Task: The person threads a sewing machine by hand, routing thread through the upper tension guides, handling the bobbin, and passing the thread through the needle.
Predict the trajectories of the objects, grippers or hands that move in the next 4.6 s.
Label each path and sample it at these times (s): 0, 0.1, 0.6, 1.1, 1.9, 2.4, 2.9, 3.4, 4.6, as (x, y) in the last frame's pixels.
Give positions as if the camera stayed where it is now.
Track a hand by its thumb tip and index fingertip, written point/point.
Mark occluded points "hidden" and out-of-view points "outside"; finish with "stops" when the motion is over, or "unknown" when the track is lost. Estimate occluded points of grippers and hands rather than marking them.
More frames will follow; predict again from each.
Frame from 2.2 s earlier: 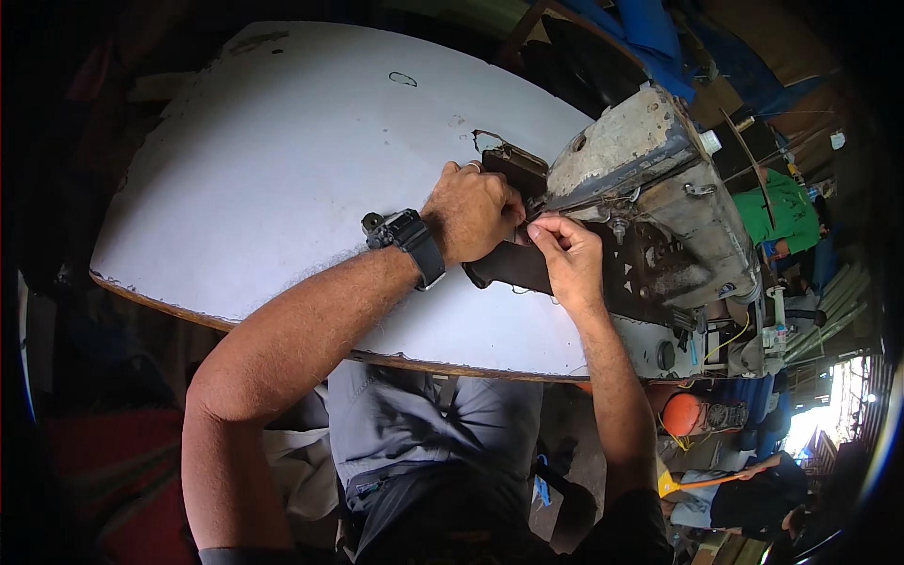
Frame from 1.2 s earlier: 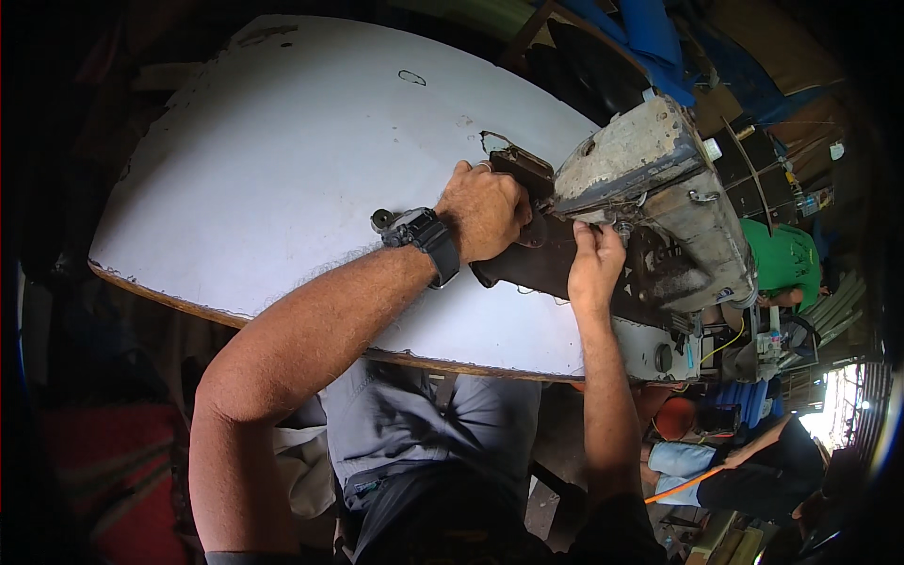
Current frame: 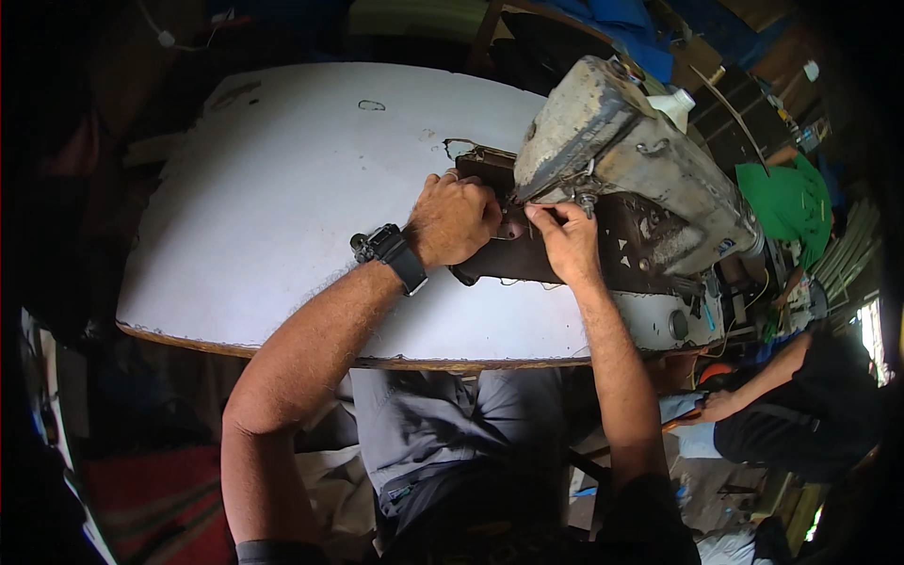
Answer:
thin pale sewing thread: (517, 208) (524, 206) (559, 224) (574, 266) (596, 243) stops
left hand: (488, 216)/(487, 213) (485, 216)/(483, 214) (479, 216)/(474, 214) (459, 198)/(462, 185) (448, 353)/(448, 333) (459, 442)/(459, 432) (464, 415)/(457, 393) (466, 430)/(470, 411) unknown
right hand: (533, 206)/(533, 207) (556, 201)/(557, 201) (656, 240)/(657, 239) (683, 318)/(683, 318) (613, 398)/(639, 366) (502, 431)/(494, 427) (471, 433)/(472, 418) (484, 426)/(484, 414) (533, 327)/(541, 313)

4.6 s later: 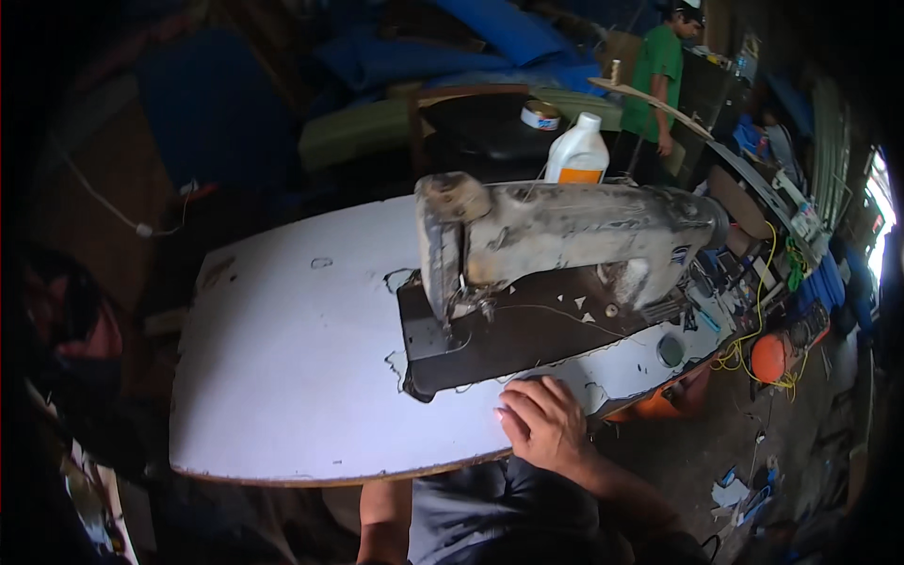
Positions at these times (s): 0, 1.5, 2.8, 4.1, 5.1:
thin pale sewing thread: (551, 311) (551, 311) (551, 311) (462, 319) (467, 338)
right hand: (507, 413)/(510, 399) (502, 415)/(510, 398) (486, 411)/(503, 403) (472, 321)/(475, 316) (698, 180)/(688, 188)

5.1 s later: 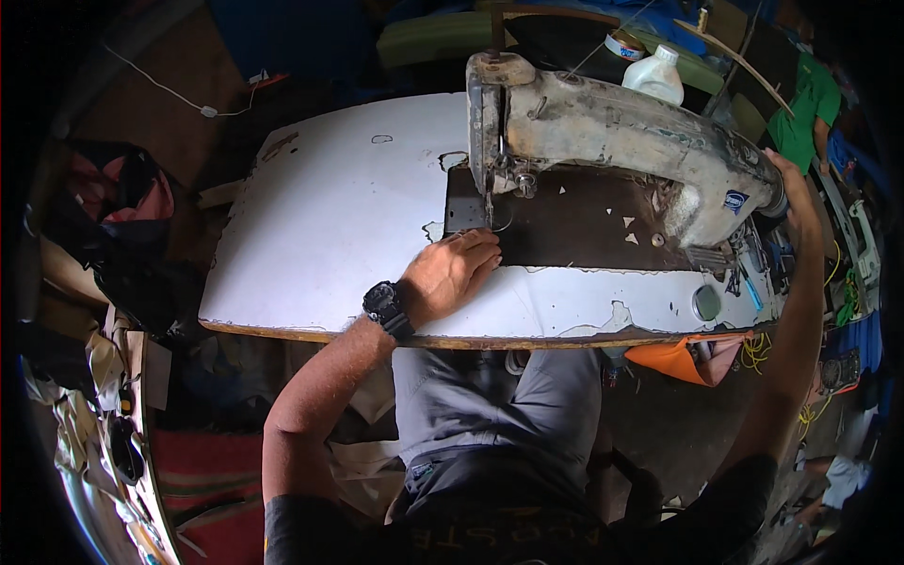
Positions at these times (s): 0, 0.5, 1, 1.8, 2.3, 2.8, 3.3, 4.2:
thin pale sewing thread: (506, 229) (505, 230) hidden hidden hidden (507, 251) (501, 240) (511, 244)
gray sewing machine handwheel: (773, 191) (770, 192) (793, 206) (762, 189) (776, 202) (775, 193) stops
left hand: (491, 263)/(493, 249) (495, 262)/(496, 246) (513, 261)/(521, 251) (452, 262)/(464, 245) (473, 277)/(482, 266) (506, 321)/(506, 303) (493, 298)/(496, 279) (476, 257)/(493, 233)
right hand: (768, 151)/(758, 158) (788, 153)/(770, 161) (806, 174)/(802, 161) (781, 164)/(768, 179) (781, 185)/(780, 176) (600, 209)/(603, 208) (504, 271)/(511, 278) (519, 272)/(531, 276)

